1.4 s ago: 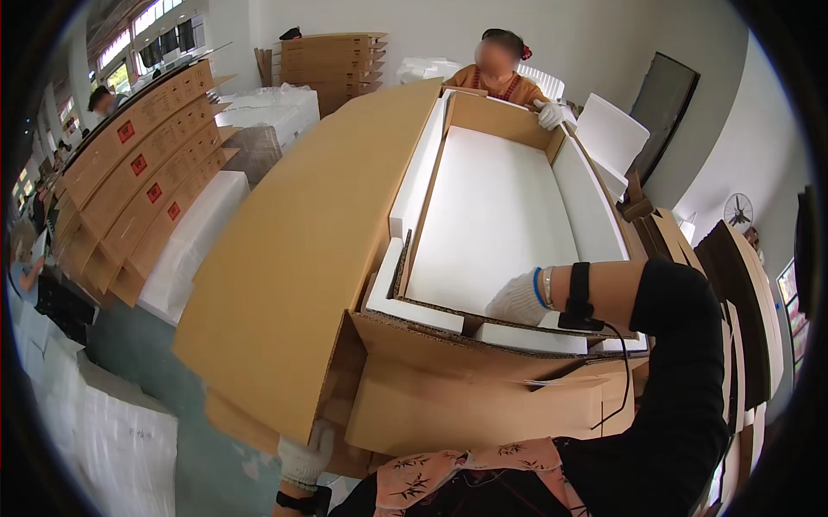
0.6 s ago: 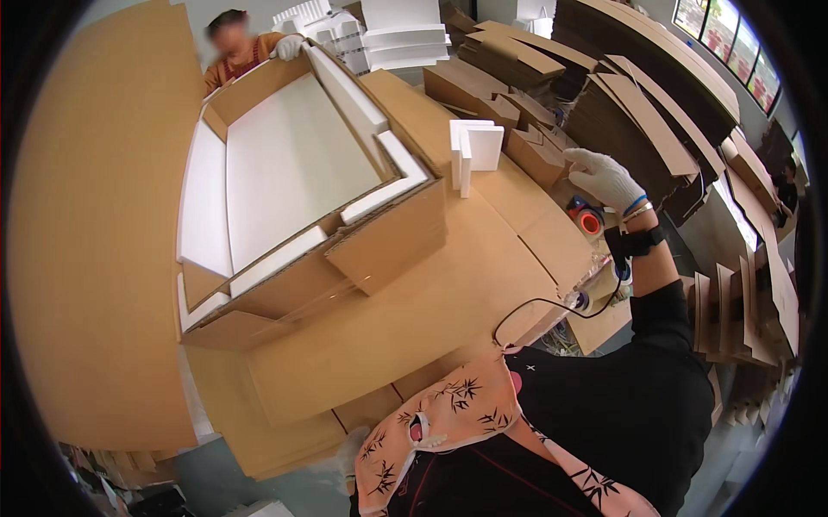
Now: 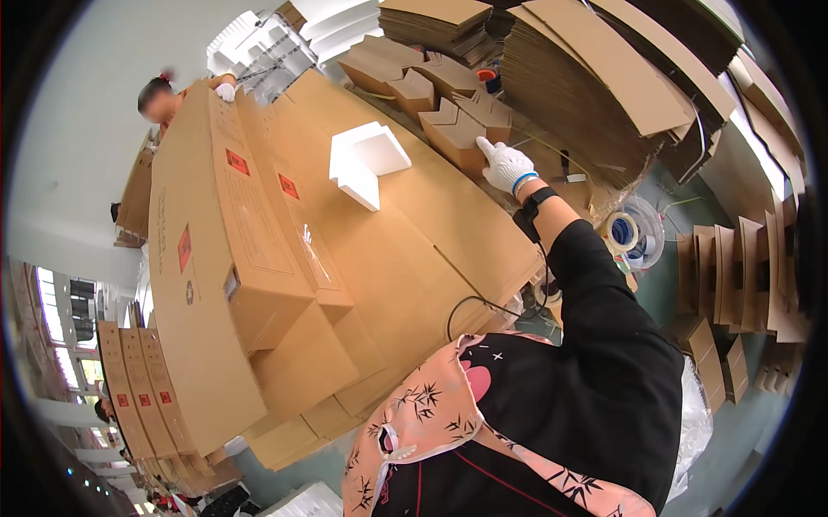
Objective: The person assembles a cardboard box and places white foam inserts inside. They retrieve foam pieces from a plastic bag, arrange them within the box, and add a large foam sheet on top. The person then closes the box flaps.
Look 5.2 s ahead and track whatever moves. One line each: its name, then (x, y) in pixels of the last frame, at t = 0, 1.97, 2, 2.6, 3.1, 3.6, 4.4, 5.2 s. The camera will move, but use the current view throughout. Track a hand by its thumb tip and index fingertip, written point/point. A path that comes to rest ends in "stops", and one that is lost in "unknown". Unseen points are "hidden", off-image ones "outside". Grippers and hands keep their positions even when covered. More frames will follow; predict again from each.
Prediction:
empty brown cardboard box with lid: hidden (206, 344) (210, 343) (220, 331) (237, 297) (234, 301) (240, 287) (247, 281)
left hand: (365, 448)/(353, 444) (198, 444)/(200, 436) (198, 443)/(201, 436) (223, 443)/(229, 432) (249, 438)/(263, 431) (252, 415)/(239, 401) (268, 386)/(266, 386) (263, 391)/(244, 381)
right hand: (492, 166)/(483, 141) (320, 259)/(327, 245) (325, 262)/(333, 252) (335, 268)/(338, 261) (331, 278)/(336, 269) (328, 281)/(334, 272) (336, 288)/(344, 275) (252, 380)/(264, 372)

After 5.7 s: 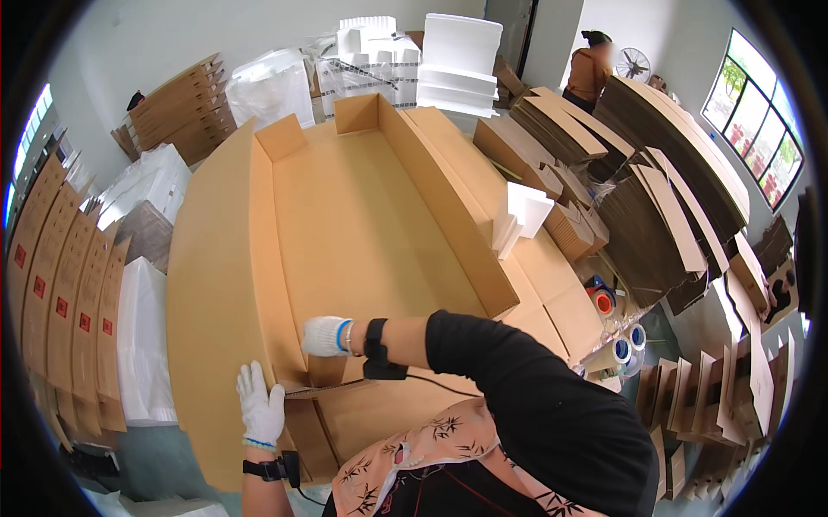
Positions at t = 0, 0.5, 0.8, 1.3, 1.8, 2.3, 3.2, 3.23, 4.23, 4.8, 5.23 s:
empty brown cardboard box with lid: (343, 246) (349, 258) (359, 259) (363, 249) (346, 247) (349, 240) (368, 245) (369, 246) (367, 236) (373, 271) (395, 258)
flat brown cardboard strip: (670, 217) (670, 217) (670, 217) (670, 217) (670, 217) (665, 212) (649, 148) (635, 152) (350, 296) (396, 362) (448, 340)
left hand: (276, 391)/(251, 365) (274, 391)/(248, 366) (270, 391)/(262, 368) (287, 404)/(276, 386) (283, 411)/(271, 396) (283, 408)/(272, 394) (285, 404)/(274, 385) (288, 403)/(275, 380) (259, 328)/(273, 313) (295, 383)/(269, 358) (314, 391)/(302, 376)
right hand: (315, 352)/(318, 345) (466, 317)/(483, 314) (449, 316)/(478, 314) (440, 320)/(464, 318) (565, 238)/(567, 225) (672, 255)/(690, 258) (700, 204)/(694, 192) (693, 202)/(686, 189) (461, 260)/(439, 250) (468, 318)/(457, 319) (498, 334)/(499, 314)

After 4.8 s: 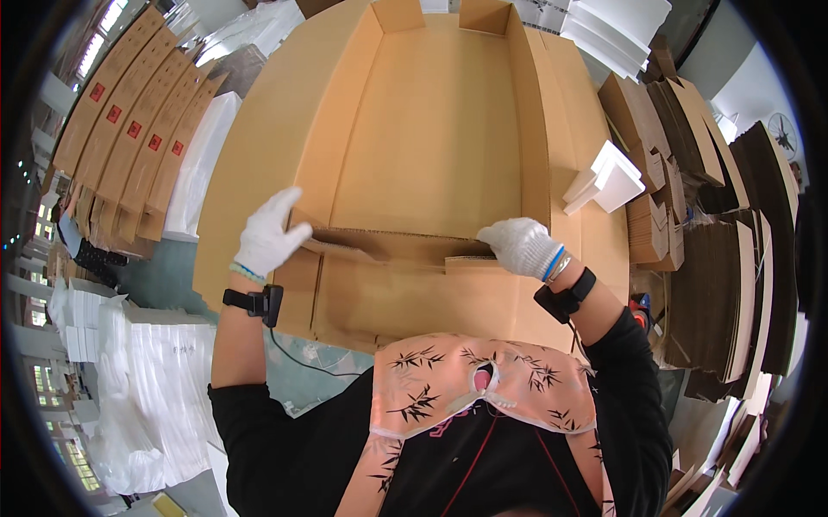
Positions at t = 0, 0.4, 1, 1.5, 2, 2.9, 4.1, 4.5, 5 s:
empty brown cardboard box with lid: (414, 149) (452, 151) (502, 149) (611, 240) hidden hidden hidden hidden hidden
flat brown cardboard strip: (401, 246) (456, 250) (456, 250) hidden hidden hidden hidden hidden hidden
clear plastic bag: hidden hidden outside outside outside (402, 506) outside outside outside
left hand: (304, 223)/(294, 194) (326, 241)/(322, 223) (383, 200)/(395, 167) (565, 345)/(592, 326) (571, 481)/(577, 479) (413, 488)/(411, 490) (415, 484)/(415, 487) (416, 487)/(414, 491) (414, 497)/(412, 501)
right hand: (493, 244)/(485, 239) (510, 275)/(521, 256) (467, 450)/(464, 453) (469, 492)/(465, 488) (422, 499)/(416, 493) (393, 464)/(391, 457) (378, 489)/(379, 486) (378, 485)/(376, 484) unknown

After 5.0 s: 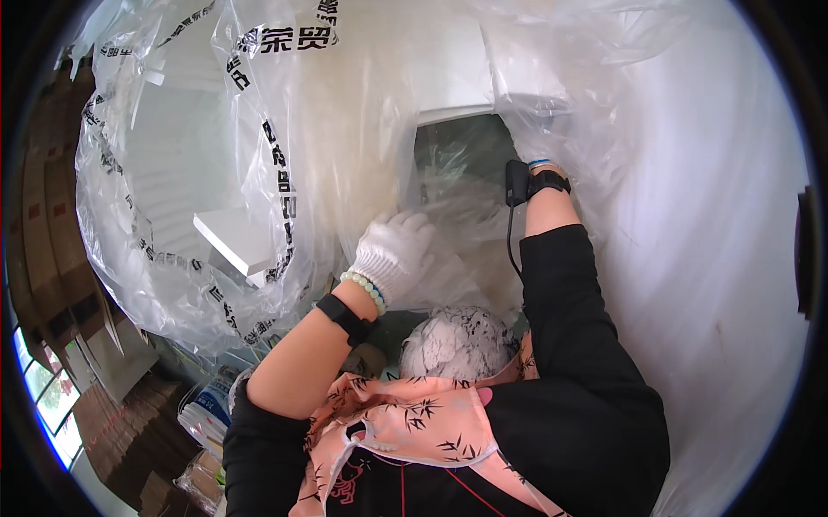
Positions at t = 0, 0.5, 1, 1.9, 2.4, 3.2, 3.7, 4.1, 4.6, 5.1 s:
stack of white foam squares: hidden hidden hidden (539, 41) (557, 39) (576, 32) (536, 55) (492, 38) (492, 49) (462, 48)
clear plastic bag: (466, 142) (475, 123) (502, 109) (507, 110) (523, 98) (527, 113) (521, 113) (516, 126) (481, 124) (485, 123)
left hand: (427, 249)/(428, 221) (436, 133)/(438, 93) (544, 41)/(515, 18) outside/(455, 16) outside (504, 3)/outside (544, 69)/(541, 28) (397, 148)/(391, 93) (395, 153)/(382, 148) (401, 185)/(398, 173)

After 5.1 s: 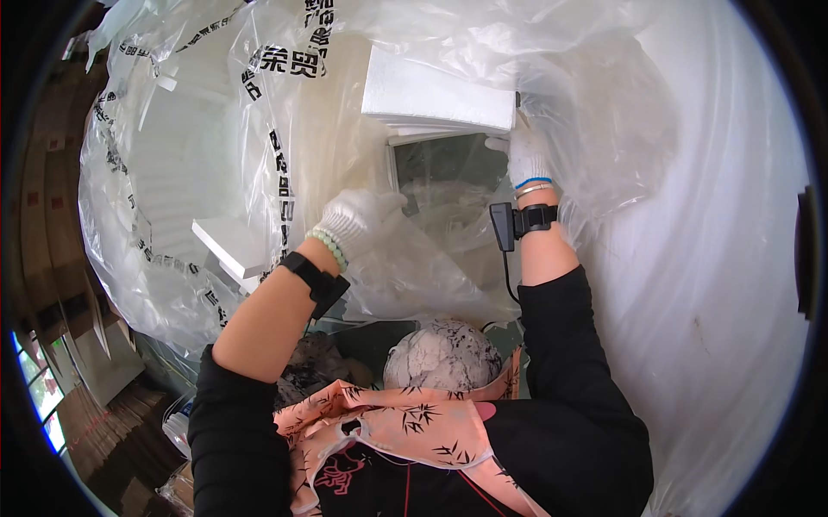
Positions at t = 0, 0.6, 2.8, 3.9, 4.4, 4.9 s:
stack of white foam squares: (440, 97) (516, 140) (354, 183) (328, 211) (385, 225) (372, 199)
clear plastic bag: (466, 162) (435, 165) (495, 156) stops
left hand: (391, 215)/(389, 206) (354, 247)/(346, 247) (336, 211)/(315, 147) (302, 238)/(288, 187) (239, 245)/(252, 191) (265, 220)/(267, 174)
right hand: (508, 113)/(499, 108) (571, 137)/(558, 116) (433, 178)/(432, 166) (419, 200)/(425, 194) (522, 193)/(504, 182) (471, 170)/(454, 163)

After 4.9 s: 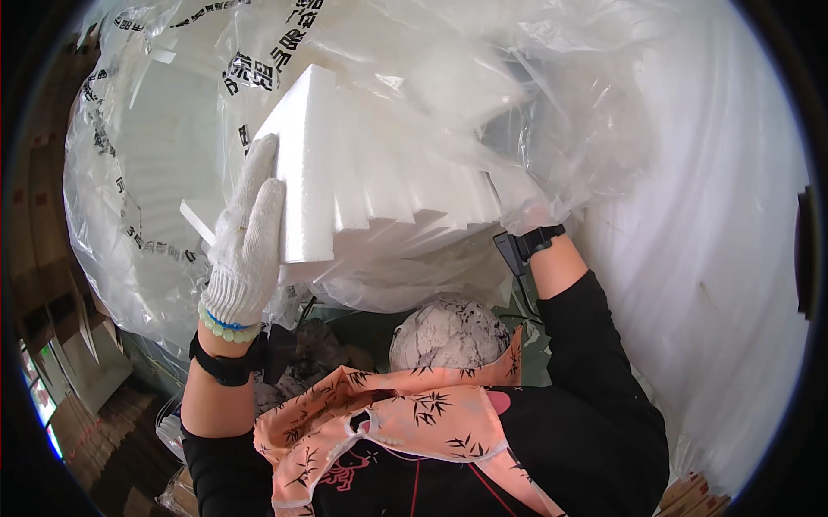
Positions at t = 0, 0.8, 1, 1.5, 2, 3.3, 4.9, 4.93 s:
stack of white foam squares: (375, 174) (404, 205) (468, 206) (397, 315) (173, 472) (213, 461) hidden hidden
left hand: (270, 185)/(272, 144) (244, 255)/(237, 156) (277, 278)/(273, 175) (242, 432)/(223, 359) outside (202, 501)/(196, 492) outside outside
right hand: (470, 151)/(452, 145) (636, 174)/(621, 144) (687, 230)/(670, 197) (617, 222)/(588, 207) (192, 375)/(195, 331) (188, 417)/(196, 414) outside outside

